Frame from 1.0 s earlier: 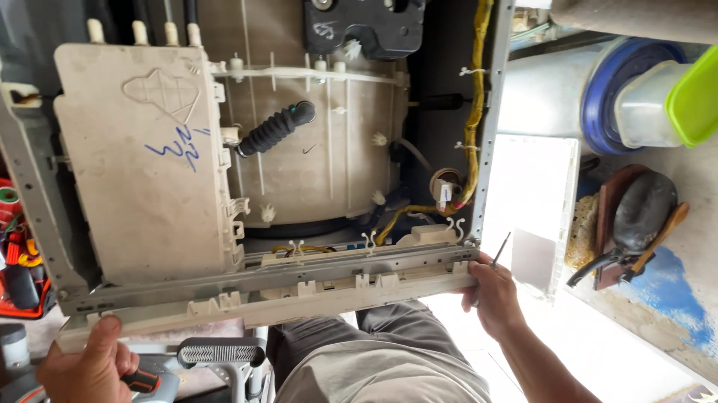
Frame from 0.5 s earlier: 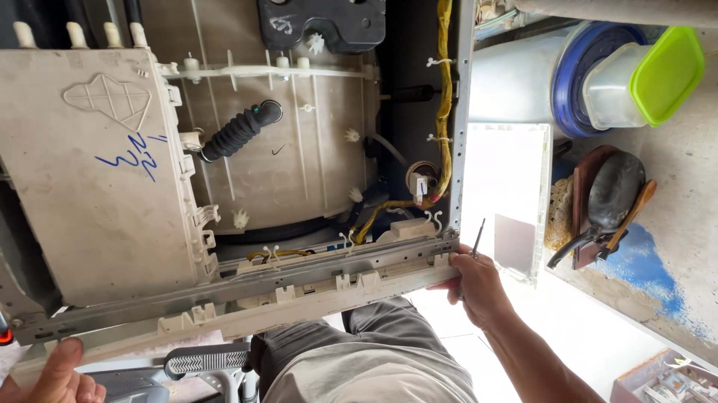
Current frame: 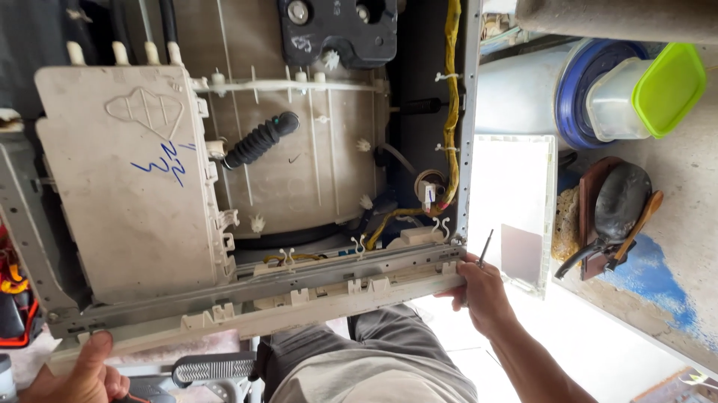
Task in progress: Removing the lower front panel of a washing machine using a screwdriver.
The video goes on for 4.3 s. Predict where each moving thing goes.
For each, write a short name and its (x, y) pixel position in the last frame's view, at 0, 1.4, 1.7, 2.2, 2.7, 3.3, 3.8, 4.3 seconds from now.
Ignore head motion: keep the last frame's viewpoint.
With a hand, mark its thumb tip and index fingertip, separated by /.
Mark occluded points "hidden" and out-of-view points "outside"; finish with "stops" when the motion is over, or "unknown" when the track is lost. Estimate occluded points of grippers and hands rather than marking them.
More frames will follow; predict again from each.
long white plastic washer panel: (265, 310) (282, 332) (291, 336) (320, 318) (343, 313) (359, 302) (367, 289) (373, 285)
black and orange handled screwdriver: (128, 399) outside outside outside outside (255, 394) (238, 353) (231, 349)
thin metal screwdriver: (484, 252) (489, 267) (488, 275) (486, 274) (486, 272) (492, 280) (487, 307) (481, 310)
left hand: (102, 330)/(23, 321) (117, 368)/(104, 360) (134, 383)/(119, 374) (174, 370)/(190, 387) (222, 364)/(220, 396) (243, 339)/(240, 364) (253, 309)/(242, 323) (249, 307)/(257, 303)
right hand: (462, 270)/(446, 272) (468, 289)/(459, 269) (467, 295)/(458, 274) (463, 293)/(454, 267) (467, 288)/(460, 263) (478, 284)/(473, 264) (466, 297)/(473, 284) (470, 305)/(466, 288)

